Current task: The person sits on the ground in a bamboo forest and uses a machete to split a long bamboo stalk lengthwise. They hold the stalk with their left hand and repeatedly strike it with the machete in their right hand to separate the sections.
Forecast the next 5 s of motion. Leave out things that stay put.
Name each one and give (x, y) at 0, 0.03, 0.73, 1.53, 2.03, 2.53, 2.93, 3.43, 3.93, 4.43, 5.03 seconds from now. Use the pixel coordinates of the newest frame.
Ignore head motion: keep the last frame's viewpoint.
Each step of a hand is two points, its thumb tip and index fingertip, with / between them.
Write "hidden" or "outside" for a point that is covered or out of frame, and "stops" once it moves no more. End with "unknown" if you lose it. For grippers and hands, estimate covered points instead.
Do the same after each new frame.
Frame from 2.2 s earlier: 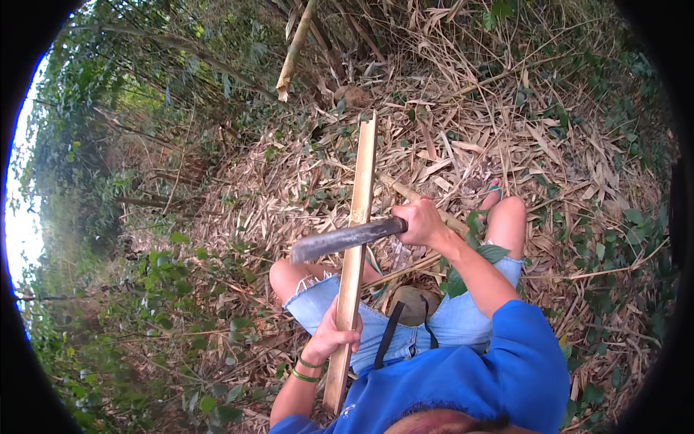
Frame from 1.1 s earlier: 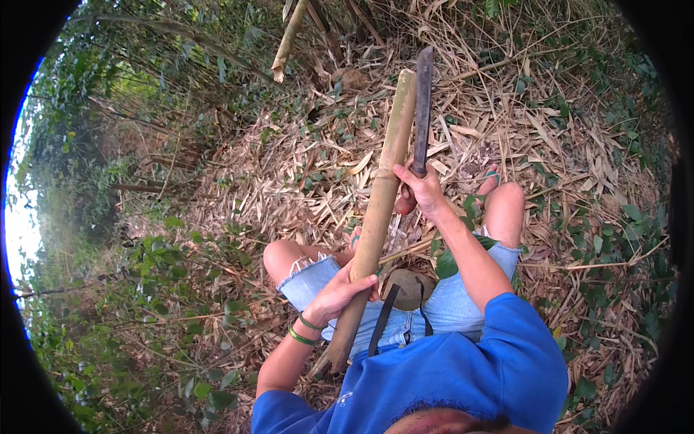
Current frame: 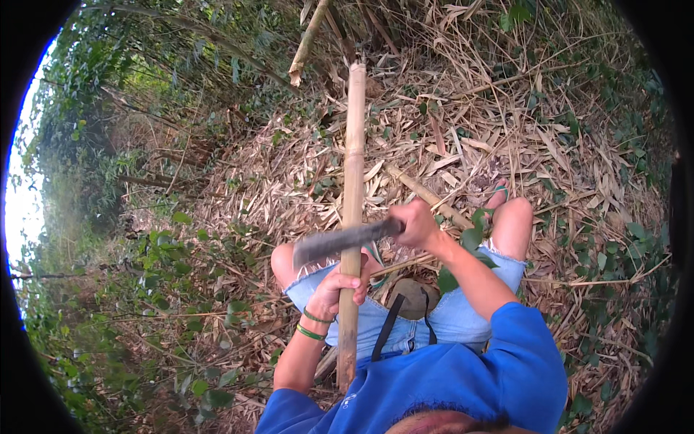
split bamboo piece: (352, 217) (355, 227) (361, 234) (359, 248) (264, 165) (249, 216) (305, 222) (377, 210) (370, 190) (384, 146) (379, 195)
machete with reddish handle: (356, 235) (364, 208) (370, 235) (409, 148) (420, 149) (417, 164) (456, 173) (473, 152) (496, 130) (394, 163) (395, 140)
left hand: (357, 280)/(365, 264) (358, 285)/(368, 269) (352, 322)/(356, 304) (335, 341)/(344, 326) (297, 207)/(299, 204) (294, 190)/(304, 179) (364, 202)/(358, 187) (311, 313)/(282, 261) (335, 276)/(321, 259) (398, 208)/(386, 194) (384, 261)/(379, 238)
right hand: (389, 221)/(397, 222) (393, 213)/(400, 215) (405, 210)/(411, 215) (430, 173)/(433, 179) (409, 195)/(419, 201) (397, 200)/(402, 205) (430, 165)/(430, 172) (444, 148)/(444, 154) (464, 139)/(466, 145) (414, 185)/(424, 188) (417, 178)/(419, 179)

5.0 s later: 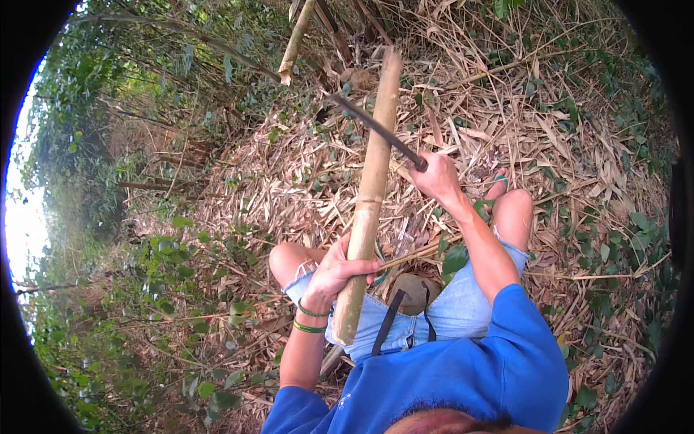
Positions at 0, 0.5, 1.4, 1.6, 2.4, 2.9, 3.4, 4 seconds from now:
split bamboo piece: (371, 195) (366, 188) (349, 192) (363, 198) (363, 195) (365, 185) (368, 193) (362, 187)
machete with reddish handle: (387, 137) (357, 221) (349, 216) (384, 141) (360, 235) (360, 192) (371, 189) (368, 189)
left hand: (378, 262)/(373, 239) (380, 261)/(371, 232) (367, 250)/(358, 227) (371, 269)/(362, 239) (376, 267)/(363, 229) (378, 249)/(356, 216) (374, 266)/(357, 226) (372, 257)/(360, 225)
right hand: (411, 174)/(413, 176) (405, 206)/(408, 206) (395, 207)/(400, 208) (405, 180)/(408, 181) (401, 211)/(404, 211) (398, 204)/(403, 204) (405, 199)/(409, 201) (405, 191)/(407, 195)

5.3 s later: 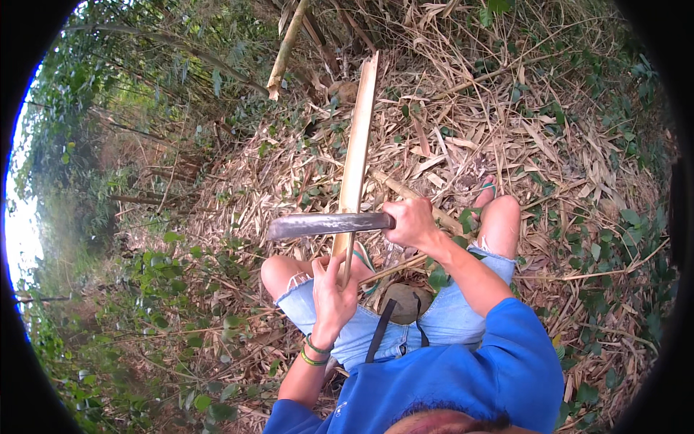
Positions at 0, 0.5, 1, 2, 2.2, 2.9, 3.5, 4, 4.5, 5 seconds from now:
split bamboo piece: (351, 184) (347, 207) (336, 207) (373, 235) (372, 223) (374, 195) (354, 206) (347, 213) (337, 218) (365, 228)
machete with reddish handle: (340, 222) (359, 196) (369, 184) (432, 100) (424, 109) (435, 134) (348, 270) (342, 258) (335, 250) (371, 159)
left hand: (353, 279)/(346, 256) (347, 312)/(343, 290) (339, 332)/(333, 309) (351, 365)/(346, 348) (360, 355)/(353, 336) (364, 321)/(339, 279) (372, 292)/(357, 254) (363, 285)/(363, 266) (361, 286)/(358, 263) (368, 320)/(371, 290)
right hand: (390, 221)/(393, 221) (399, 206)/(400, 207) (410, 195)/(413, 193) (462, 127)/(466, 129) (421, 145)/(429, 152) (387, 169)/(402, 172) (390, 251)/(395, 247) (383, 236)/(385, 231) (375, 228)/(385, 231) (397, 191)/(404, 194)

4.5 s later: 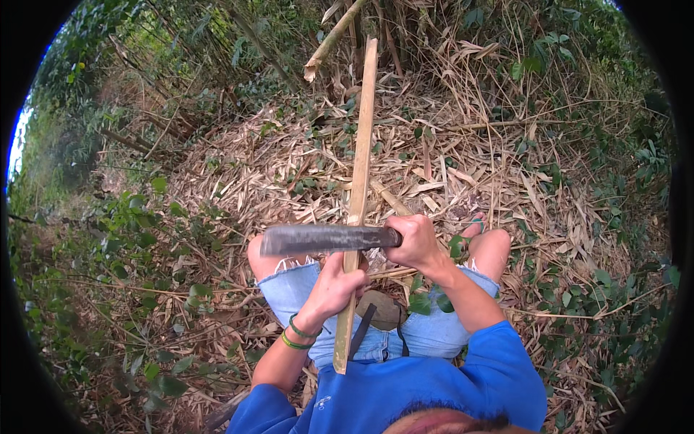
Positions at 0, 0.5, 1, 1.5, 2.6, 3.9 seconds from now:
split bamboo piece: (357, 206) (381, 223) (371, 216) (389, 227) (391, 208) (359, 241)
machete with reddish handle: (342, 238) (400, 161) (392, 153) (456, 108) (407, 128) (409, 143)
left hand: (365, 278)/(365, 255) (363, 314)/(371, 284) (355, 316)/(362, 284) (360, 331)/(371, 299) (380, 284)/(381, 258) (346, 325)/(346, 296)
right hand: (388, 226)/(396, 231) (415, 198)/(421, 202) (429, 174)/(432, 180) (469, 142)/(471, 150) (440, 162)/(446, 169) (442, 166)/(445, 171)

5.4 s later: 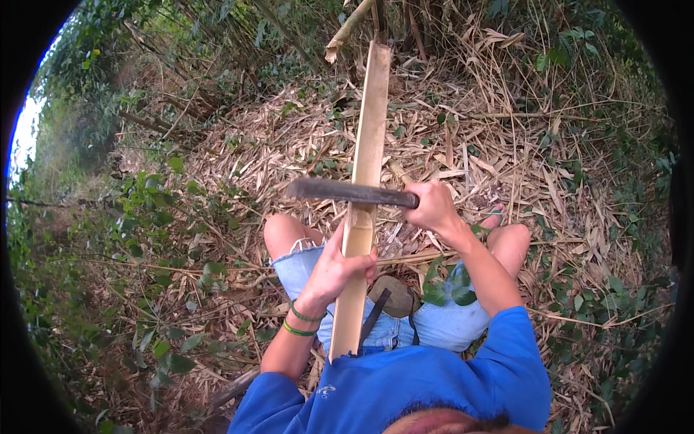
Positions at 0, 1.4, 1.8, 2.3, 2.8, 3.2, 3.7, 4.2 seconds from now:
split bamboo piece: (363, 204) (346, 215) (362, 210) (352, 210) (355, 212) (359, 205) (361, 217) (366, 231)
machete with reddish handle: (363, 194) (365, 186) (364, 226) (393, 164) (359, 206) (356, 228) (414, 139) (448, 118)
left hand: (377, 254)/(370, 223) (363, 280)/(356, 249) (363, 298)/(359, 256) (348, 296)/(352, 277) (356, 293)/(358, 277) (358, 300)/(359, 275) (351, 314)/(357, 279) (337, 322)/(345, 295)
right hand: (405, 208)/(410, 208) (409, 204)/(413, 205) (412, 201)/(416, 201) (424, 190)/(429, 193) (407, 216)/(413, 216) (412, 215)/(418, 215) (447, 168)/(450, 173) (467, 157)/(468, 164)

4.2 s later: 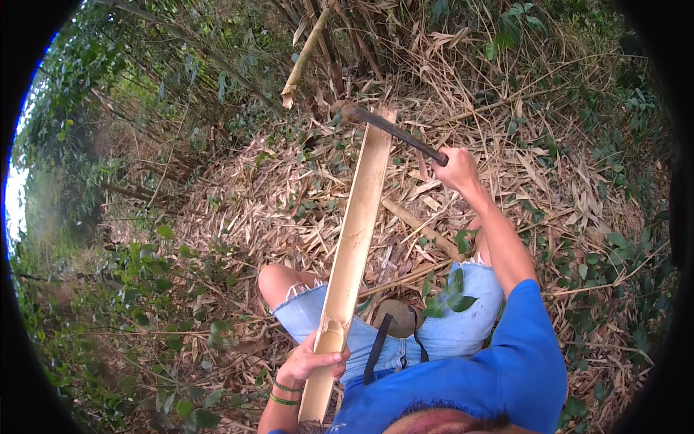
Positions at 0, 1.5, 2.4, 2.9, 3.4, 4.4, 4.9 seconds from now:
split bamboo piece: (349, 266) (337, 243) (332, 233) (294, 198) (254, 202) (374, 221) (402, 211)
machete with reddish handle: (404, 137) (366, 190) (374, 195) (353, 208) (374, 197) (435, 166) (444, 152)
left hand: (341, 354)/(344, 328) (338, 293)/(341, 282) (333, 229)/(335, 227) (249, 214)/(260, 194) (174, 170)/(195, 163) (363, 263)/(341, 238) (385, 269)/(387, 257)
right hand: (431, 169)/(434, 176) (393, 213)/(395, 215) (376, 225)/(381, 231) (382, 260)/(376, 246) (392, 225)/(395, 220) (415, 175)/(417, 178) (425, 165)/(428, 169)

